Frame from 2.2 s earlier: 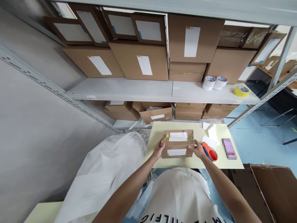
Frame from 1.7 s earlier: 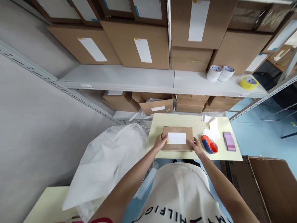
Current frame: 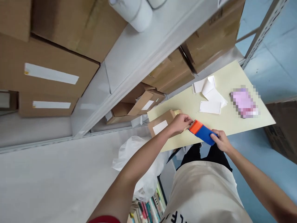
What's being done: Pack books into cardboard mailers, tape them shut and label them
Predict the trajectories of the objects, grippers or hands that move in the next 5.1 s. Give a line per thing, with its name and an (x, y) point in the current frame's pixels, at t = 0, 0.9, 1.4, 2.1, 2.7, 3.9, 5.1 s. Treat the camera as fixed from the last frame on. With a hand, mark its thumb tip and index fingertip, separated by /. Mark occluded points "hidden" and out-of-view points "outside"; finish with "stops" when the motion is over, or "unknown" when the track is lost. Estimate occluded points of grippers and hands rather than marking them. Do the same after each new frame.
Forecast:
brown cardboard mailer: (162, 125) (169, 127) (164, 130) (166, 131) (166, 131) (161, 128) (166, 127)
orange and blue tape dispenser: (203, 133) (191, 142) (193, 131) (187, 120) (189, 156) (188, 140) (192, 151)
left hand: (193, 121)/(191, 124) (184, 121)/(185, 109) (174, 125)/(172, 116) (179, 122)/(172, 108) (178, 120)/(169, 107) (169, 124)/(160, 113) (171, 126)/(160, 112)
right hand: (209, 132)/(213, 139) (195, 138)/(192, 147) (198, 123)/(192, 127) (188, 127)/(187, 112) (189, 164)/(192, 145) (186, 148)/(188, 132) (194, 160)/(192, 142)

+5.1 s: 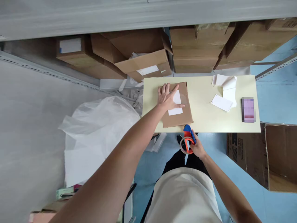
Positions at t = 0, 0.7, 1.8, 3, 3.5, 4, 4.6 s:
brown cardboard mailer: (176, 105) (170, 100) (170, 102) (170, 102) (170, 102) (178, 107) (183, 109)
orange and blue tape dispenser: (187, 140) (197, 107) (198, 138) outside outside stops
left hand: (183, 105)/(176, 84) (189, 106)/(183, 88) (193, 154)/(192, 138) outside (142, 94)/(140, 94) (162, 117)/(158, 109) (169, 109)/(164, 99)
right hand: (191, 148)/(192, 131) (201, 113)/(197, 100) (199, 161)/(187, 161) outside (201, 112)/(199, 101) (198, 116)/(197, 108) (199, 112)/(205, 102)

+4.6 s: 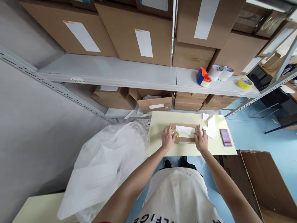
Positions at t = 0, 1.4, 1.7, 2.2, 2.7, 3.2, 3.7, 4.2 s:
white shipping label: (209, 132) (209, 132) (208, 130) (206, 132) (208, 132) (207, 126) (209, 128) (208, 128)
left hand: (175, 133)/(172, 126) (208, 130)/(206, 128) (207, 130)/(206, 128) (204, 132)/(203, 129) (205, 129)/(205, 128) (204, 118)/(203, 120) (213, 125)/(211, 129) (209, 123)/(208, 126)
right hand: (195, 135)/(198, 129) (212, 136)/(209, 130) (214, 133)/(209, 131) (212, 134)/(208, 134) (211, 132)/(210, 132) (211, 129)/(211, 130) (211, 130)/(210, 131) (213, 128)/(211, 130)

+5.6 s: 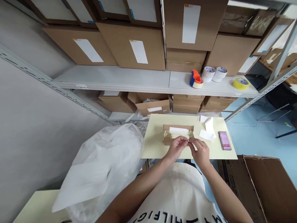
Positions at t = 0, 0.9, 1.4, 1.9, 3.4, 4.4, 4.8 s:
white shipping label: (187, 140) (186, 139) (196, 146) (198, 141) (185, 125) (185, 143) (179, 135)
left hand: (189, 141)/(187, 141) (190, 140)/(188, 145) (198, 143)/(196, 149) (196, 142)/(192, 146) (147, 103)/(146, 100) (177, 142)/(176, 145) (170, 135)/(168, 132)
right hand: (190, 142)/(187, 140) (189, 146)/(185, 142) (197, 145)/(195, 145) (203, 139)/(201, 143) (187, 129)/(189, 133) (194, 141)/(192, 142) (187, 135)/(185, 134)

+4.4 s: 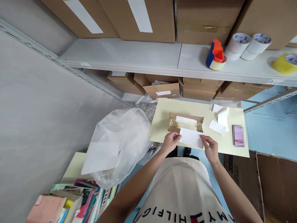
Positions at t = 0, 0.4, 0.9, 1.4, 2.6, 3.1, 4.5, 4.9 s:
brown cardboard mailer: (186, 125) (186, 125) (185, 125) (185, 126) (187, 125) (190, 127) (248, 171) (279, 195)
white shipping label: (191, 138) (186, 127) (185, 125) (185, 124) (184, 125) (186, 126) (277, 188) outside
left hand: (182, 135)/(181, 138) (176, 125)/(174, 122) (177, 123)/(175, 122) (180, 124)/(181, 121) (178, 134)/(178, 119) (177, 124)/(171, 116) (278, 166)/(268, 157) outside
right hand: (202, 138)/(199, 137) (195, 128)/(192, 126) (190, 127)/(190, 124) (187, 127)/(190, 121) (187, 134)/(192, 124) (196, 130)/(206, 125) (293, 218)/(288, 208) outside

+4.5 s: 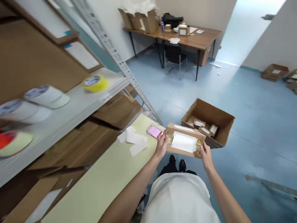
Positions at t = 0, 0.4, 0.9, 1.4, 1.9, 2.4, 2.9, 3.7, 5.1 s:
brown cardboard mailer: (185, 141) (205, 129) (208, 123) (208, 123) hidden hidden hidden hidden hidden
white shipping label: (184, 142) (206, 123) hidden hidden hidden hidden hidden hidden hidden
left hand: (166, 136)/(167, 131) (194, 113)/(194, 113) (195, 121)/(194, 118) (156, 160)/(153, 156) outside outside unknown
right hand: (200, 146)/(201, 139) (221, 132)/(223, 130) (209, 128)/(214, 125) (166, 146)/(166, 143) outside outside unknown

